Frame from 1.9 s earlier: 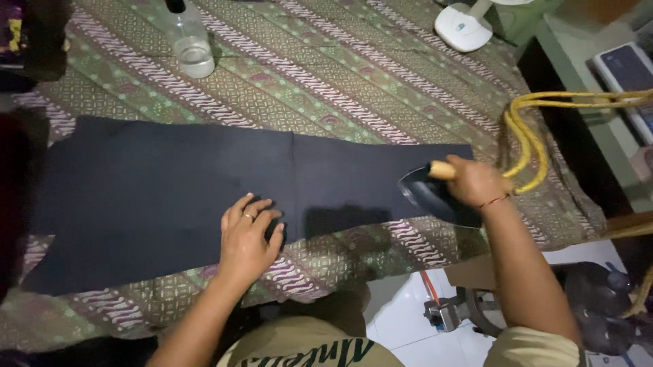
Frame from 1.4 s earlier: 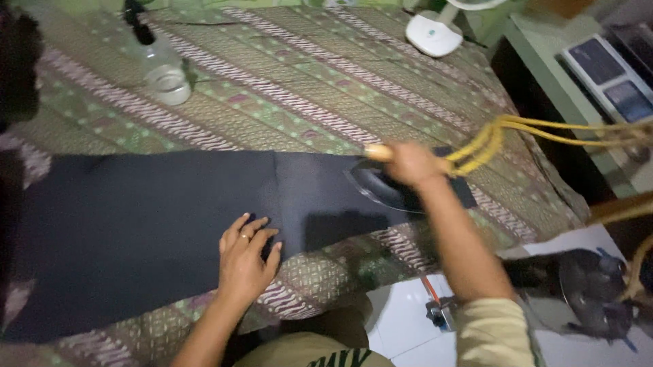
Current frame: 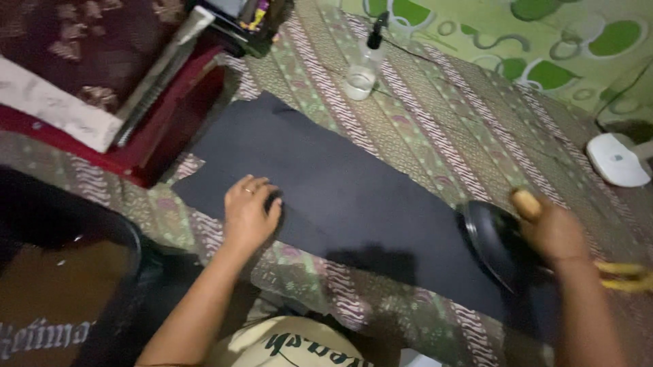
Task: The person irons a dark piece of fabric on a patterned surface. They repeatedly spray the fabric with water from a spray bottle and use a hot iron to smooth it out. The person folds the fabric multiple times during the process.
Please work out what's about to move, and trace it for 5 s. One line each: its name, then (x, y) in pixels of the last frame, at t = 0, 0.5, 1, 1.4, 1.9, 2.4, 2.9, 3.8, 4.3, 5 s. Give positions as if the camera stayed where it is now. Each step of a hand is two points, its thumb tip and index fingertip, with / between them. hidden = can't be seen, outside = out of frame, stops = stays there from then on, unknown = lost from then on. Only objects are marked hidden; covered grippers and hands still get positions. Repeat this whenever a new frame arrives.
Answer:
dark gray fabric: (352, 209) (314, 193) (303, 187) (320, 182) (334, 187) (345, 184) (357, 206) (357, 206) (357, 206) (368, 202)
black iron with wooden handle: (512, 243) (330, 188) (295, 185) (363, 165) (338, 211) (328, 206) (407, 192) (606, 280) (633, 290) (633, 290)
left hand: (276, 203)/(272, 191) (214, 164)/(200, 161) (224, 155)/(216, 148) (214, 152)/(217, 147) (213, 152)/(200, 137) (209, 158)/(201, 146) (291, 198)/(285, 176) (278, 200)/(271, 181) (220, 147)/(184, 139) (507, 246)/(534, 237)
right hand: (527, 225)/(536, 202) (360, 166)/(364, 157) (343, 176)/(345, 163) (398, 146)/(404, 135) (368, 208)/(371, 195) (352, 201)/(351, 197) (425, 169)/(426, 164) (610, 263)/(633, 260) (429, 250)/(435, 230) (612, 211)/(546, 186)

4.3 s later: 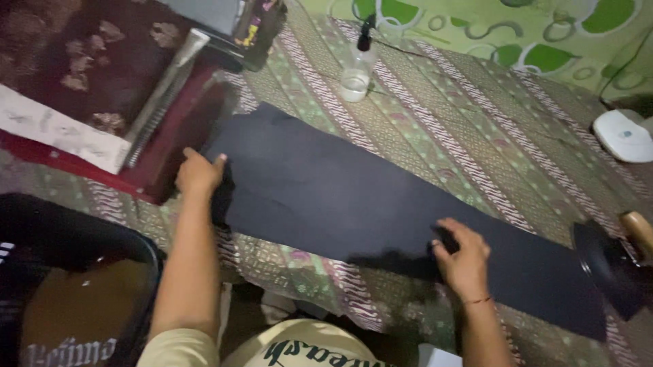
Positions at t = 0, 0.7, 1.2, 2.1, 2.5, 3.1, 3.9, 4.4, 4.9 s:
dark gray fabric: (372, 209) (363, 200) (335, 208) (342, 206) stops
black iron with wooden handle: (615, 265) (615, 265) (615, 265) (627, 243) (610, 211) (619, 210) (611, 214) (649, 263) outside
left hand: (221, 159)/(185, 155) (509, 234)/(535, 222) (433, 324)/(452, 303) (374, 281)/(383, 262) (381, 276)/(386, 258) (389, 264)/(396, 240) (397, 279)/(395, 239) (344, 257)/(332, 223) (342, 254)/(331, 222)
right hand: (435, 244)/(439, 224) (616, 189)/(546, 169) (574, 286)/(580, 265) outside (627, 218)/(640, 216) (591, 276)/(601, 294) (631, 209)/outside outside outside

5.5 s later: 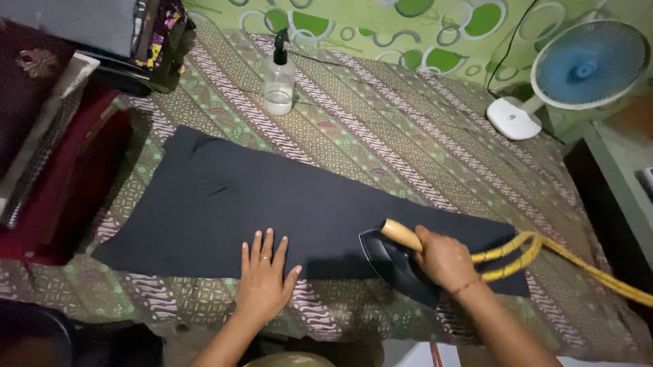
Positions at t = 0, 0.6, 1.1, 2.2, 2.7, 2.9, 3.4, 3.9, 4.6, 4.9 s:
dark gray fabric: (286, 219) (286, 219) (286, 219) (286, 219) (302, 199) (293, 205) (290, 213) stops
black iron with wooden handle: (405, 262) (405, 214) (479, 255) (324, 237) (261, 218) (282, 230) (237, 219) (219, 227) (272, 240) (295, 184)
left hand: (297, 268)/(282, 239) (297, 267)/(276, 237) (262, 268)/(243, 242) (128, 248)/(89, 230) (176, 194)/(161, 190) (180, 194)/(150, 179) (149, 179)/(140, 180) (81, 204)/(90, 197) (107, 214)/(107, 206) (137, 218)/(123, 211)
right hand: (419, 254)/(424, 244) (420, 189)/(422, 186) (501, 244)/(500, 240) (342, 222)/(339, 202) (279, 195)/(279, 189) (299, 214)/(303, 203) (250, 198)/(253, 190) (230, 201)/(229, 200) (292, 219)/(287, 210) (315, 160)/(310, 152)

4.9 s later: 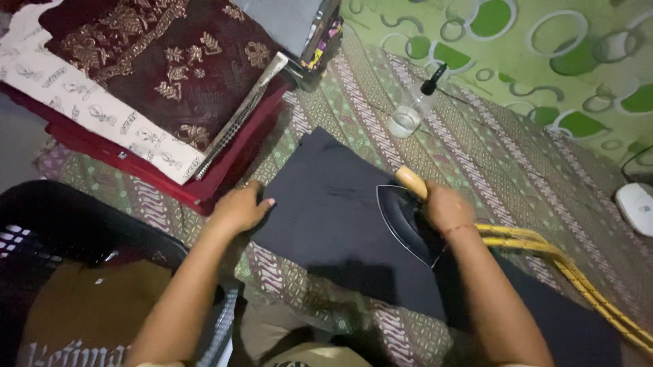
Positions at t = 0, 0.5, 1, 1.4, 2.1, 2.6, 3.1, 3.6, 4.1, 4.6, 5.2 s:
dark gray fabric: (393, 240) (393, 240) (393, 240) (393, 240) (393, 240) (393, 240) (380, 235) (362, 229) (349, 222) (347, 217) (410, 255)
black iron with wooden handle: (413, 219) (365, 170) (405, 255) (495, 327) outside outside stops
left hand: (268, 203)/(256, 192) (261, 208)/(252, 195) (294, 228)/(287, 204) (363, 250)/(364, 226) (376, 258)/(374, 234) (421, 270)/(425, 250) (467, 265)/(457, 247) (349, 210)/(345, 181) (290, 179)/(293, 158) (289, 180)/(268, 167) (373, 180)/(341, 170)
right hand: (434, 201)/(428, 190) (374, 146)/(370, 144) (418, 242)/(423, 233) (513, 320)/(513, 308) outside outside (560, 300)/(586, 306) (377, 298)/(378, 272) (455, 297)/(458, 283) (428, 246)/(437, 243) (522, 252)/(531, 243)

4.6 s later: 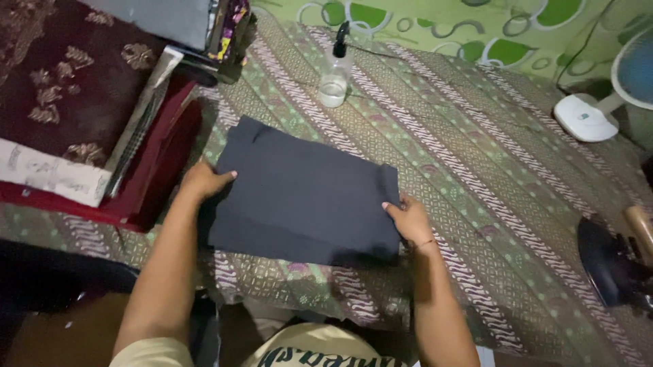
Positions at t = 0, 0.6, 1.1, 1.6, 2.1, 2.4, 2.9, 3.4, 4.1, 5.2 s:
dark gray fabric: (304, 199) (368, 219) (366, 224) (367, 221) (364, 225) (362, 223) (364, 217) stops
clear spray bottle with black nozzle: (335, 79) (335, 79) (335, 79) (335, 79) (335, 79) (335, 79) (335, 79) (335, 79) (336, 92) (387, 265)
left hand: (231, 177)/(210, 169) (308, 156)/(279, 153) (302, 153)/(286, 143) (326, 185)/(316, 170) (313, 190)/(311, 177) (308, 187)/(306, 169) (336, 205)/(328, 176) (297, 187)/(281, 164) (281, 181)/(275, 168) (261, 198)/(266, 200)
right hand: (380, 206)/(392, 201) (469, 188)/(478, 178) (451, 182)/(462, 179) (438, 184)/(447, 182) (441, 173)/(453, 179) (448, 172)/(454, 174) (448, 204)/(469, 189) (403, 147)/(420, 124) (327, 92)/(374, 31) (386, 245)/(381, 216)

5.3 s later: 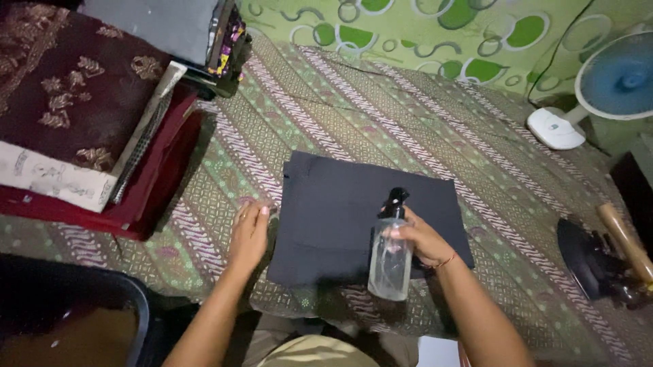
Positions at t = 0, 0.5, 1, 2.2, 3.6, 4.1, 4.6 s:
clear spray bottle with black nozzle: (391, 255) (444, 255) (378, 240) (452, 305) (413, 277) (401, 272) (400, 286)
left hand: (266, 210)/(271, 209) (288, 244)/(274, 225) (289, 253)/(275, 227) (296, 246)/(278, 216) (294, 244)/(282, 218) stops
right hand: (389, 234)/(382, 212) (453, 230)/(452, 221) (380, 222)/(372, 194) (460, 286)/(454, 267) (418, 260)/(401, 228) (396, 256)/(389, 226) (395, 270)/(382, 242)

